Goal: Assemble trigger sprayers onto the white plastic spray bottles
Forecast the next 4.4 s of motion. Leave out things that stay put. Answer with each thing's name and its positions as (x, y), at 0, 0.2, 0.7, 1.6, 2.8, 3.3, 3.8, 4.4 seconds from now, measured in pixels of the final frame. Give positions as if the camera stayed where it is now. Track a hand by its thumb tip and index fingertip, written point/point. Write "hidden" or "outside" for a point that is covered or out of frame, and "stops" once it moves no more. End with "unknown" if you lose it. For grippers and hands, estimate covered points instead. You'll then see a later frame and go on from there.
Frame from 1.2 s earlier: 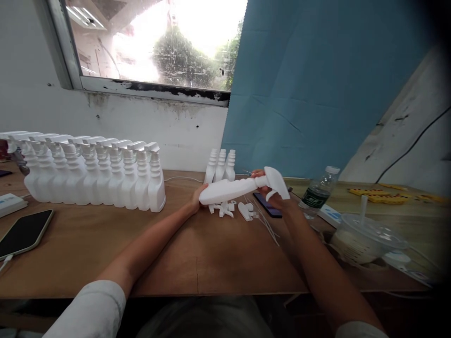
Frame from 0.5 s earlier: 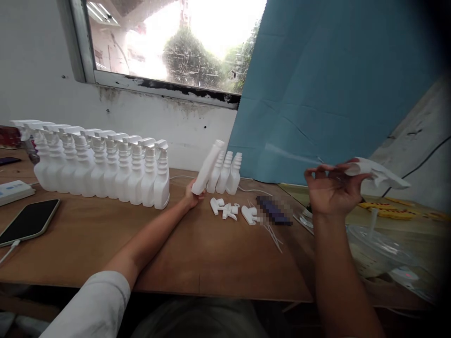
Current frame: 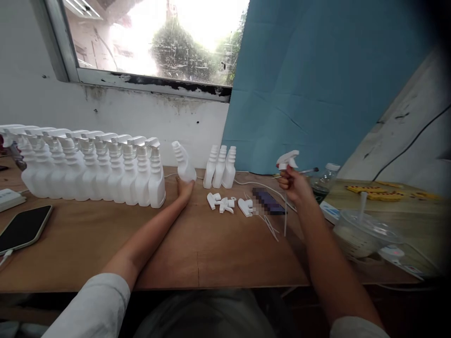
white plastic spray bottle: (184, 164) (196, 165) (202, 167) stops
white trigger sprayer with dip tube: (289, 163) (272, 165) (255, 176) (216, 192) (210, 196) (208, 195) (207, 196) (200, 189)
dark pen: (293, 171) (287, 175) (265, 182) hidden (233, 201) (234, 203) (245, 195) (258, 186)
left hand: (189, 176)/(186, 174) (194, 179)/(190, 177) (199, 179)/(197, 178) (214, 186)/(213, 190) (210, 185)/(212, 185) (210, 182)/(206, 194) (211, 183)/(213, 190) (199, 181)/(197, 179)

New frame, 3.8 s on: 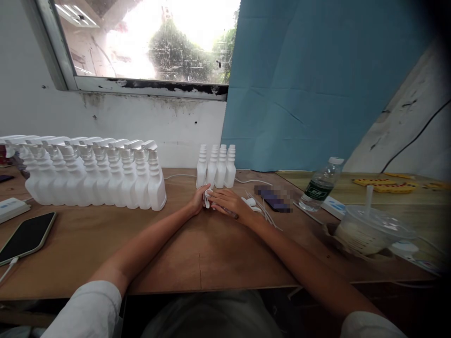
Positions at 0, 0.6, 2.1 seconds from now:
white plastic spray bottle: (202, 167) (202, 167) (171, 177)
white trigger sprayer with dip tube: (207, 196) (201, 189) (184, 136)
dark pen: (246, 194) (258, 184) (195, 149)
left hand: (210, 183)/(213, 190) (199, 182)/(197, 180) (201, 180)/(199, 178)
right hand: (214, 205)/(207, 201) (249, 175)/(239, 181) (179, 146)/(183, 149)

